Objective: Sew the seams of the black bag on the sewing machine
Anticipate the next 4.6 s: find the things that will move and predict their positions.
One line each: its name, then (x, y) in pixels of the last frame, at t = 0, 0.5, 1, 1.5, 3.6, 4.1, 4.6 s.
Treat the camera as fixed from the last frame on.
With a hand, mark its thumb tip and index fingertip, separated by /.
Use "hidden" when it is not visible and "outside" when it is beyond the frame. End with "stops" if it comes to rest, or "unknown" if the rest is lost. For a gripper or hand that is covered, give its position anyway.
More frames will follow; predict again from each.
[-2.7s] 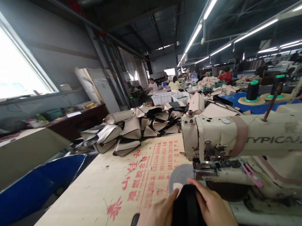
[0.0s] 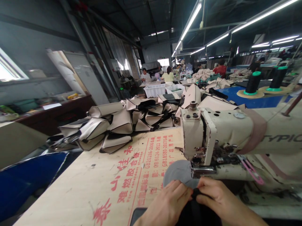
black and beige bag: (193, 212) (192, 208) (190, 212) (186, 216) (167, 182) (153, 195) (155, 188)
left hand: (190, 199)/(190, 201) (187, 192)/(191, 192) (187, 186)/(191, 191) (171, 201)/(186, 185) unknown
right hand: (195, 197)/(200, 205) (196, 189)/(190, 189) (194, 190)/(191, 193) (192, 188)/(196, 200) (197, 166)/(189, 169) unknown

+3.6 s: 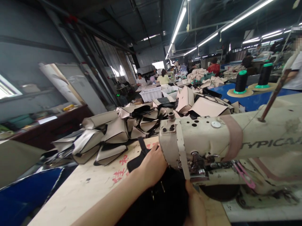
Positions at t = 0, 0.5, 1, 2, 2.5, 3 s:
black and beige bag: (158, 198) (144, 214) (146, 207) (148, 203) (147, 205) (145, 204)

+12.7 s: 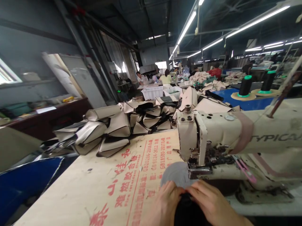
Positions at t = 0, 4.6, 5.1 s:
black and beige bag: (188, 211) (178, 201) (179, 201)
left hand: (179, 199)/(188, 197) (184, 164)/(180, 177) (185, 165)/(181, 177)

